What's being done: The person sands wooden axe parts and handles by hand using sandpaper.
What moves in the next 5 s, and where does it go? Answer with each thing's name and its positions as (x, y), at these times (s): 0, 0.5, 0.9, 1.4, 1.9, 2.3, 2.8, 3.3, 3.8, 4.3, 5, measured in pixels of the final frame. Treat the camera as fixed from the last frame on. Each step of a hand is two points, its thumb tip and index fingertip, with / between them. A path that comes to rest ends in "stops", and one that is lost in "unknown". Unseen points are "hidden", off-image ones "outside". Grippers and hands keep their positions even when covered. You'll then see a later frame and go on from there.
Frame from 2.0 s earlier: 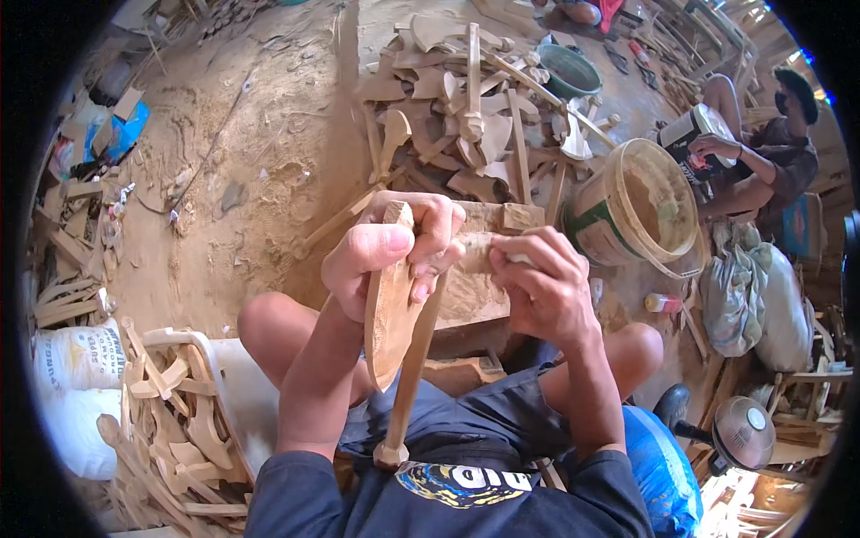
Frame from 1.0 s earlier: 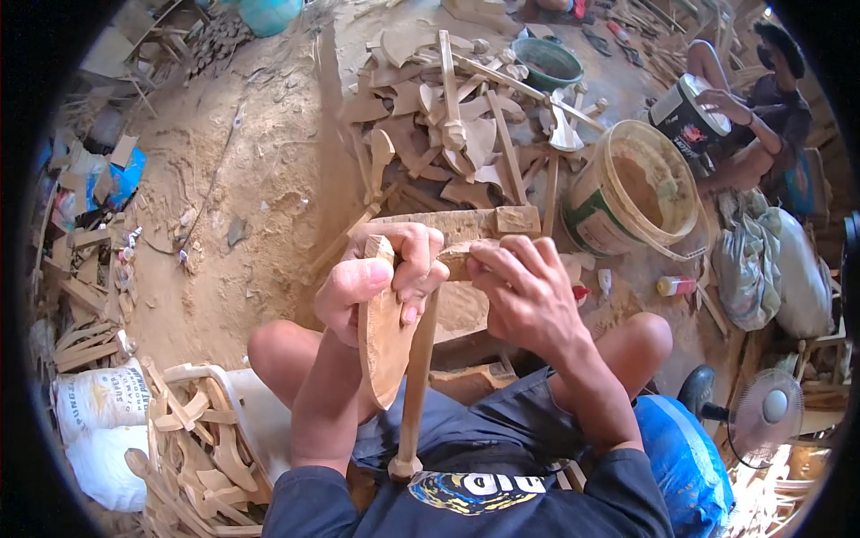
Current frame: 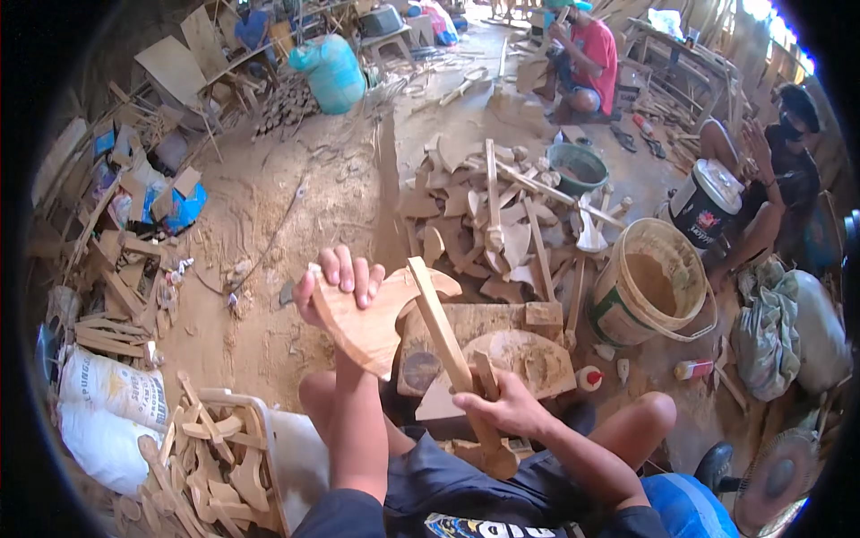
carved wooden axe: (430, 309) (468, 272) (472, 321) (443, 303) (461, 310) (465, 319) (437, 311) (423, 313) (424, 312) (422, 316) (420, 318)
small flat wooden spatula / sanding stick: (485, 374) (521, 352) (523, 359) (563, 312) (549, 352) (501, 355) (512, 362) (466, 373) (465, 368) (453, 355) (450, 329)
left hand: (306, 268)/(334, 281) (406, 278)/(420, 266) (505, 353)/(509, 339) (465, 334)/(462, 333) (489, 342)/(472, 343) (471, 348)/(483, 328) (447, 325)/(447, 310) (433, 328)/(432, 306) (436, 323)/(431, 307) (440, 333)/(431, 317) (443, 322)/(428, 324)
right hand: (463, 394)/(462, 385) (483, 366)/(484, 343) (490, 364)/(495, 350) (547, 337)/(555, 284) (537, 386)/(549, 339) (523, 383)/(503, 349) (533, 401)/(522, 363) (503, 408)/(477, 373) (494, 396)/(469, 366) (505, 380)/(467, 346) (516, 364)/(473, 323)

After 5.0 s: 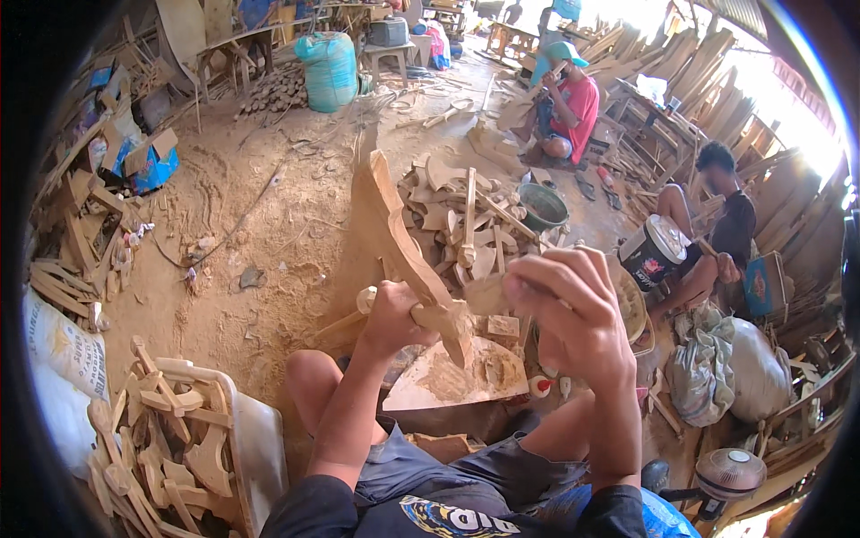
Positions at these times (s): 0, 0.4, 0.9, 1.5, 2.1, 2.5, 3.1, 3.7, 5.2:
carved wooden axe: (427, 301) (427, 299) (428, 296) (435, 298) (378, 258) (386, 273) (412, 261) (362, 239) (358, 227)
small flat wooden spatula / sanding stick: (492, 293) (480, 318) (498, 289) (584, 274) (578, 310) (492, 351) (495, 348) (485, 329) (446, 348)
left hand: (447, 307)/(434, 307) (436, 315)/(440, 297) (446, 310)/(433, 306) (444, 316)/(436, 299) (409, 249)/(403, 274) (353, 225)/(366, 244) (429, 260)/(425, 257) (409, 255)/(394, 263) (412, 257)/(393, 254)
right hand: (532, 323)/(516, 286) (520, 331)/(508, 303) (532, 327)/(516, 286) (573, 270)/(579, 246) (548, 305)/(547, 316) (479, 378)/(471, 352) (470, 374)/(472, 350) (485, 358)/(486, 313) (466, 368)/(457, 343)

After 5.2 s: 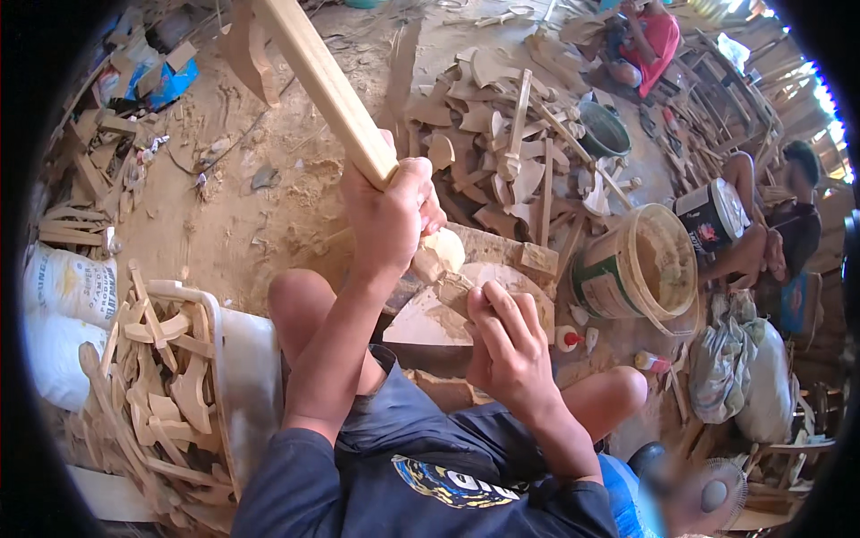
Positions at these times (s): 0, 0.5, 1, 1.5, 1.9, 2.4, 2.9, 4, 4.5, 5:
carved wooden axe: (343, 114) (340, 129) (352, 134) (342, 134) (332, 121) (324, 125) (331, 117) (308, 110) (316, 111) (315, 108)
small flat wooden spatula / sanding stick: (460, 295) (458, 293) (463, 291) (457, 298) (461, 298) (466, 313) (477, 299) (477, 296) (467, 298) (482, 303)
left hand: (424, 160)/(394, 154) (420, 161)/(392, 156) (415, 160)/(393, 169) (404, 156)/(383, 162) (416, 158)/(390, 159) (400, 154)/(373, 159) (405, 156)/(380, 155) (405, 160)/(377, 159) (414, 164)/(385, 156) (411, 166)/(381, 161)
right hand: (482, 324)/(475, 292) (484, 329)/(478, 292) (480, 322)/(479, 287) (481, 331)/(476, 296) (490, 338)/(483, 296) (498, 334)/(488, 308) (491, 305)/(473, 310) (491, 308)/(494, 305) (487, 307)/(489, 304) (501, 299)/(501, 298)

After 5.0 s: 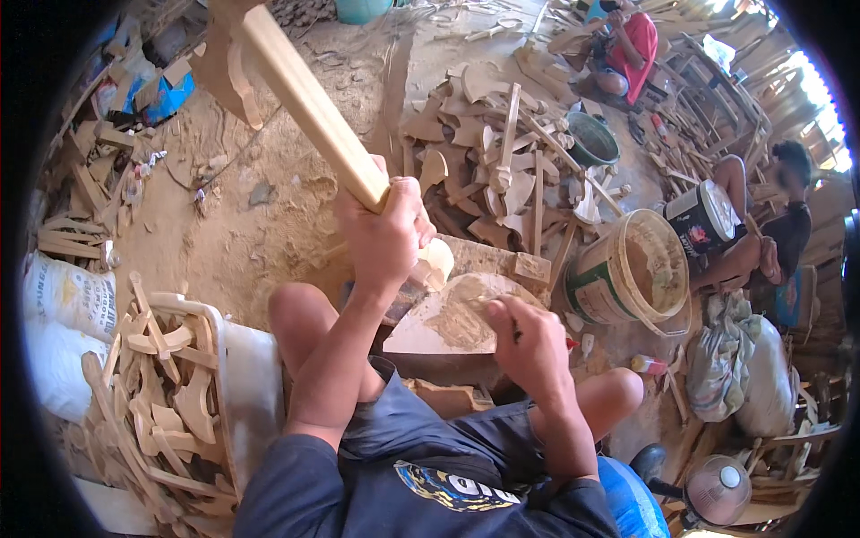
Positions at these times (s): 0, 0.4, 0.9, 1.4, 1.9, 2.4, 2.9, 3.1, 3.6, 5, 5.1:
carved wooden axe: (322, 126) (342, 95) (324, 124) (342, 122) (322, 113) (342, 110) (323, 118) (335, 118) (343, 119) (337, 117) (350, 114)
small flat wooden spatula / sanding stick: (480, 308) (550, 262) (556, 265) (466, 304) (444, 318) (447, 298) (445, 325) (444, 308) (448, 327) (459, 326) (458, 315)
left hand: (411, 180)/(384, 176) (399, 173)/(387, 166) (356, 135)/(363, 159) (387, 144)/(378, 167) (380, 143)/(364, 170) (403, 150)/(384, 169) (386, 150)/(364, 171) (393, 153)/(372, 170) (399, 163)/(377, 177) (399, 168)/(377, 182) (408, 169)/(387, 182)
right hand: (498, 303)/(498, 303) (560, 270)/(549, 284) (550, 288)/(556, 265) (465, 337)/(477, 293) (457, 342)/(462, 310) (455, 329)/(464, 303) (462, 350)/(467, 322) (457, 337)/(466, 311) (466, 356)/(465, 330) (469, 349)/(472, 327) (472, 342)/(476, 321)

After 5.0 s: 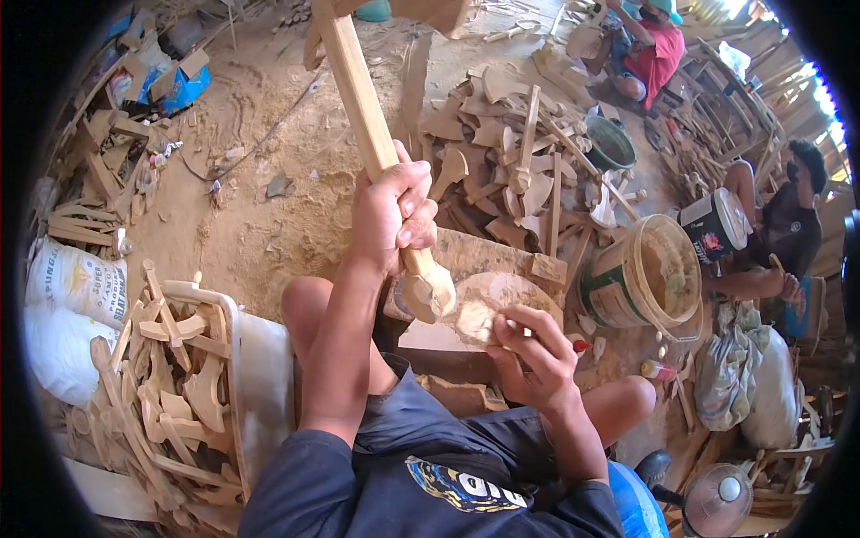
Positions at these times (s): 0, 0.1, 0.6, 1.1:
carved wooden axe: (365, 113) (378, 110) (386, 116) (405, 119)
left hand: (426, 165)/(403, 178) (434, 167)/(413, 179) (445, 169)/(422, 178) (460, 173)/(438, 181)
right hand: (487, 346)/(492, 324) (491, 338)/(496, 318) (501, 335)/(499, 330) (487, 316)/(479, 325)

